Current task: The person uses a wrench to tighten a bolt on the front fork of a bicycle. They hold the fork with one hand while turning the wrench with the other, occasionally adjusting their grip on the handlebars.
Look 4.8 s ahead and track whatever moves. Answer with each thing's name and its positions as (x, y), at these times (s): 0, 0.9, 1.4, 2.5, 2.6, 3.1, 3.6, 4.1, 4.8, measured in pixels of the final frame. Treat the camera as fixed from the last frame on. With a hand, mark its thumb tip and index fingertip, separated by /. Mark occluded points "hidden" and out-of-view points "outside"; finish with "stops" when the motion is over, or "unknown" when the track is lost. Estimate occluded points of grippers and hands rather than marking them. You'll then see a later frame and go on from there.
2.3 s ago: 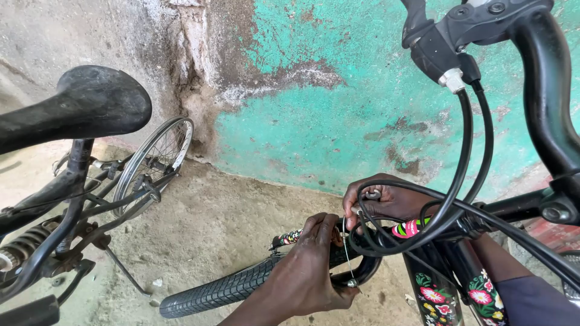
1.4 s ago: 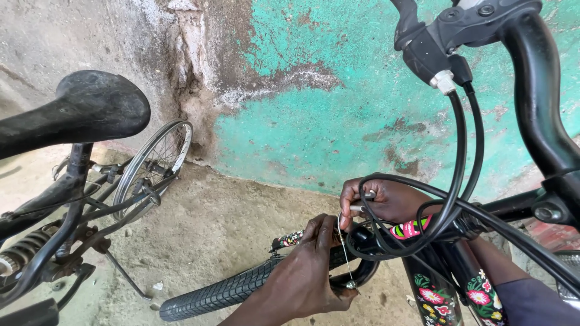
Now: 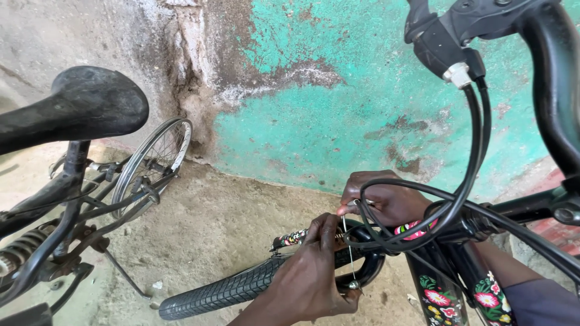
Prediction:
small silver wrench: (361, 204) outside outside outside outside outside outside outside outside
black bicycle with floral pattern: (428, 265) (434, 286) stops
left hand: (356, 293)/(338, 209) (348, 301)/(330, 222) (364, 318)/(332, 231) (353, 290)/(334, 303) (367, 312)/(357, 308) (367, 323)/outside (369, 321)/outside outside outside
right hand: (343, 212)/(343, 210) (531, 311)/(547, 289) outside outside outside outside outside outside outside

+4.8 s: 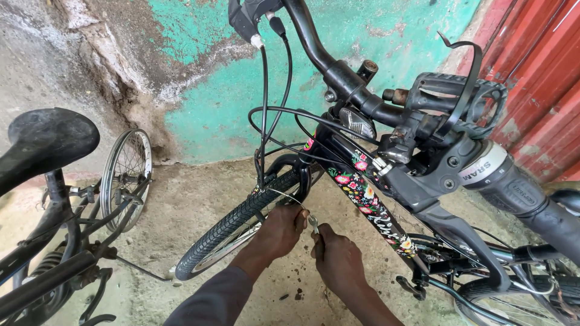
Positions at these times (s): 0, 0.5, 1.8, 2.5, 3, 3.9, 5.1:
small silver wrench: (315, 229) (324, 226) (322, 217) stops
right hand: (322, 243)/(316, 242) (324, 233)/(323, 236) (310, 217)/(308, 222) (310, 213)/(305, 224) (310, 214)/(306, 226) (310, 215)/(308, 225) (310, 219)/(311, 223)

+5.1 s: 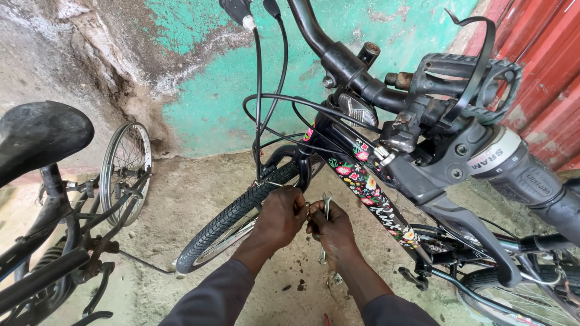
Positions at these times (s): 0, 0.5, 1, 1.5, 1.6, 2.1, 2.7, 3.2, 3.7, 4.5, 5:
small silver wrench: (326, 209) (331, 212) (310, 203) (303, 207) (305, 207) (306, 214) (299, 235) (351, 224) (331, 209) (318, 210) (316, 221)
left hand: (303, 209)/(300, 212) (297, 206)/(298, 212) (299, 191)/(306, 200) (300, 194)/(306, 203) (300, 192)/(305, 203) (302, 189)/(306, 206) (302, 201)/(307, 208) (311, 206)/(304, 208) (301, 205)/(304, 205) (301, 197)/(310, 204) (298, 190)/(305, 198)
right hand: (311, 209)/(312, 213) (347, 221)/(331, 213) (321, 203)/(325, 206) (314, 195)/(320, 206) (319, 211)/(320, 211) (302, 232)/(302, 234) (302, 249)/(304, 265) (356, 239)/(371, 251) (347, 213)/(351, 222) (333, 212)/(344, 226) (318, 233)/(317, 249)

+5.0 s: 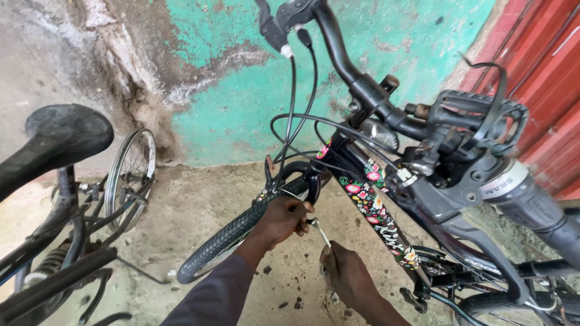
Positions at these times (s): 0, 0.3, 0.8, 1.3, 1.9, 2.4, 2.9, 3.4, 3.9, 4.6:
small silver wrench: (324, 237) (333, 225) (311, 195) (323, 195) (329, 185) (305, 189) (272, 181) (250, 160) (258, 169) (358, 279)
left hand: (307, 206)/(314, 215) (300, 191)/(309, 203) (292, 195)/(306, 195) (312, 197)/(324, 188) (264, 165)/(265, 153) (271, 158)/(271, 153) (278, 184)/(285, 172) (275, 180)/(279, 172) (277, 178)/(283, 172) (271, 186)/(266, 167)
right hand: (326, 249)/(324, 265) (342, 243)/(332, 244) (289, 224)/(300, 185) (310, 188)/(310, 185) (334, 194)/(332, 187) (318, 196)/(304, 180) (291, 183)/(267, 169) (266, 164)/(255, 156) (267, 169)/(263, 164) (356, 285)/(362, 290)

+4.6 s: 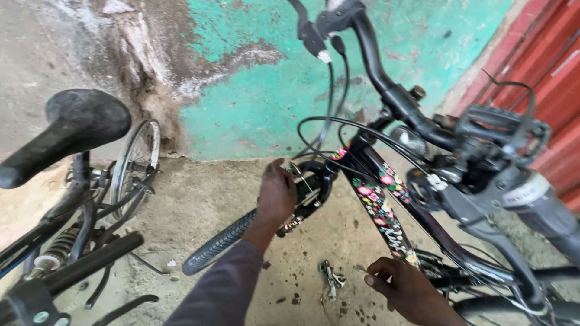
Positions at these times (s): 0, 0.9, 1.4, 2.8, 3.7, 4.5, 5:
small silver wrench: (367, 272) outside (577, 252) outside (377, 273) (352, 265) (331, 219)
black bicycle with floral pattern: (362, 179) (401, 178) (377, 176) (366, 186) (364, 180) stops
left hand: (288, 180)/(283, 161) (300, 4)/(337, 7) outside (313, 221)/(274, 163) (325, 216)/(304, 166) (322, 217)/(304, 161) (318, 212)/(305, 164)
right hand: (366, 277)/(371, 282) outside/(577, 218) (509, 268)/(534, 202) outside/(533, 212) (381, 277)/(384, 284) (356, 270)/(360, 274) (334, 226)/(329, 228)

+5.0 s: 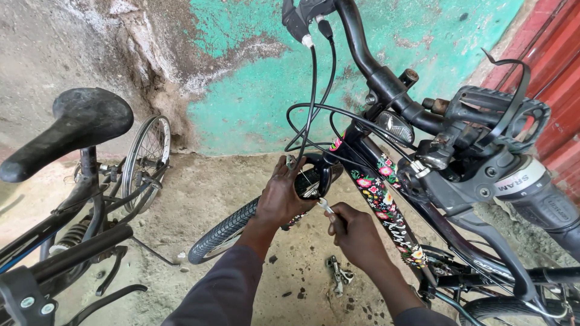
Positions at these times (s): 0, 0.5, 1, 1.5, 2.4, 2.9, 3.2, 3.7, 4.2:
small silver wrench: (329, 210) (318, 204) (316, 204) (318, 202) (314, 176) (318, 204) (315, 207) (320, 203) (322, 202)
right hand: (332, 217)/(327, 219) (318, 211)/(317, 216) (312, 207)/(316, 211) (324, 204)/(319, 219) (309, 188)/(313, 185) (317, 200)/(313, 189) (313, 197)/(307, 194) (320, 200)/(322, 197) (322, 204)/(321, 202)

